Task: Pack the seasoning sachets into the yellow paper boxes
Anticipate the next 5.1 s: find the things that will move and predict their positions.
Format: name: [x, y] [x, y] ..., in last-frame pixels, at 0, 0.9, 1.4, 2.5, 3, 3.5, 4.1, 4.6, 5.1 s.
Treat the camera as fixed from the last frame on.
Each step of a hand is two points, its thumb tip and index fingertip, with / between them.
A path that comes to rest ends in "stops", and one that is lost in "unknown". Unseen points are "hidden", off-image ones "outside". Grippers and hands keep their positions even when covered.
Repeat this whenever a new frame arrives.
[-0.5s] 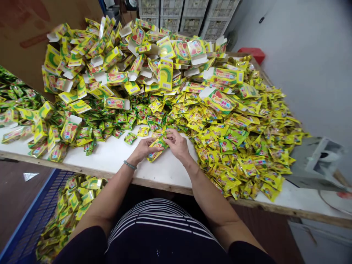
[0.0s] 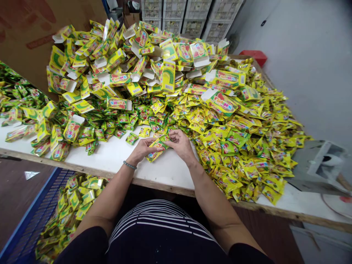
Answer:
yellow paper box: [156, 150] [157, 150] [154, 146] [156, 150] [153, 150] [84, 189] hidden hidden hidden
bunch of seasoning sachets: hidden hidden hidden hidden hidden hidden [168, 141] [161, 141] [152, 137]
left hand: [162, 151]/[163, 143] [163, 149]/[162, 142] [158, 141]/[154, 133] [160, 144]/[156, 137] [156, 141]/[154, 136] [109, 173]/[110, 166] [144, 139]/[138, 136] [161, 142]/[154, 139] unknown
right hand: [164, 141]/[170, 135] [164, 142]/[163, 134] [159, 140]/[159, 140] [161, 141]/[159, 140] [159, 146]/[154, 140] [172, 134]/[170, 138] [164, 142]/[166, 140] [167, 136]/[165, 134] [161, 140]/[159, 133]

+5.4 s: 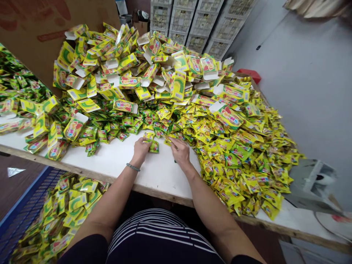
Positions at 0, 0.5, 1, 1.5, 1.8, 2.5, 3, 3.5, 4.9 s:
yellow paper box: [125, 106] [125, 106] [125, 106] [125, 98] [162, 146] [164, 150] [164, 151] [163, 152] [163, 155]
bunch of seasoning sachets: [152, 144] [162, 145] [171, 145] [171, 144] [183, 139] [177, 142] [174, 141] hidden hidden
left hand: [154, 141]/[149, 140] [163, 145]/[154, 142] [146, 130]/[145, 129] [133, 117]/[131, 112] [165, 144]/[160, 141] [170, 150]/[165, 146] [170, 152]/[168, 146] [170, 152]/[168, 145] [167, 147]/[161, 141]
right hand: [171, 144]/[165, 138] [170, 143]/[166, 139] [167, 145]/[168, 145] [167, 144]/[167, 143] [178, 138]/[178, 136] [173, 142]/[174, 142] [172, 142]/[172, 143] [170, 143]/[168, 146] [169, 146]/[167, 144]

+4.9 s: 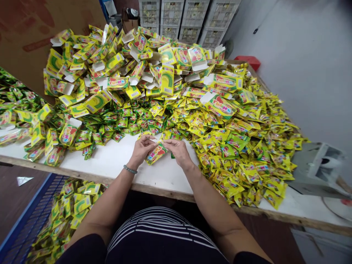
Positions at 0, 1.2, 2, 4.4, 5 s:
yellow paper box: hidden hidden hidden [89, 127] [158, 127]
bunch of seasoning sachets: hidden [159, 143] [164, 142] [164, 144] [175, 136]
right hand: [162, 143]/[161, 142] [161, 148]/[161, 138] [166, 141]/[167, 139] [161, 146]/[165, 143] [176, 135]/[179, 135]

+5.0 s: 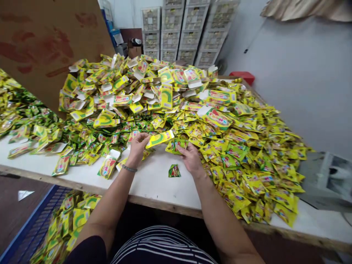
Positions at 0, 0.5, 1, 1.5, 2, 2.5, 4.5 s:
yellow paper box: [159, 139] [159, 144] [163, 158] [164, 158] [163, 156] [161, 158] hidden
left hand: [152, 137]/[149, 138] [165, 149]/[161, 145] [168, 158]/[165, 158] [170, 159]/[169, 155] [167, 151]/[162, 145] [165, 151]/[161, 147] [128, 156]/[123, 160]
right hand: [177, 146]/[180, 145] [171, 147]/[173, 147] [171, 150]/[174, 151] [169, 147]/[174, 148] [172, 146]/[169, 145] [166, 151]/[166, 145] [167, 167]/[170, 164]

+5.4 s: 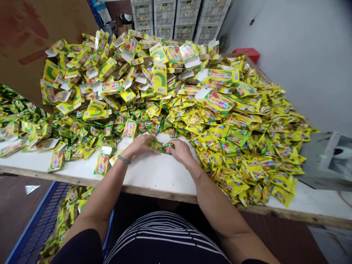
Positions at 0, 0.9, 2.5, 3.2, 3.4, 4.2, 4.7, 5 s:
yellow paper box: hidden hidden [144, 136] [157, 149] [157, 149] [155, 153] stops
bunch of seasoning sachets: [162, 147] [165, 142] [162, 142] [172, 136] [171, 138] [164, 141] [165, 141] hidden
left hand: [154, 148]/[154, 138] [153, 147]/[147, 144] [150, 136]/[143, 132] [160, 146]/[158, 147] [159, 147]/[158, 147] [162, 154]/[160, 147] [164, 155]/[163, 145] [164, 155]/[164, 144]
right hand: [169, 146]/[167, 144] [164, 141]/[161, 136] [161, 142]/[162, 139] [170, 135]/[172, 133] [168, 140]/[169, 137] [162, 145]/[161, 139] [165, 142]/[166, 140] [162, 142]/[166, 141]

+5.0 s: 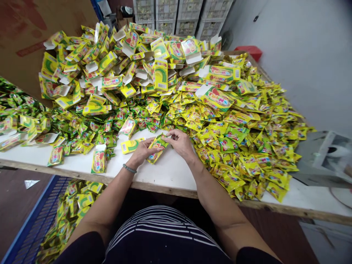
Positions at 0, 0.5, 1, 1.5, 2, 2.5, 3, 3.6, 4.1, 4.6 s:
yellow paper box: [157, 149] [155, 154] [155, 151] [153, 143] [155, 149] [154, 151] [156, 153] [153, 165] [156, 170] [156, 170]
left hand: [163, 150]/[164, 140] [162, 154]/[164, 142] [161, 149]/[161, 139] [154, 138]/[146, 131] [155, 139]/[150, 136] [156, 143]/[150, 136] [157, 144]/[154, 138] [161, 153]/[159, 150] [166, 130]/[160, 131] [167, 134]/[162, 133]
right hand: [162, 138]/[166, 137] [161, 143]/[162, 144] [161, 142]/[157, 143] [156, 140]/[158, 136] [159, 139]/[156, 138] [157, 141]/[155, 140] [161, 144]/[158, 143] [163, 139]/[163, 146] [166, 142]/[167, 135] [166, 133]/[167, 133]

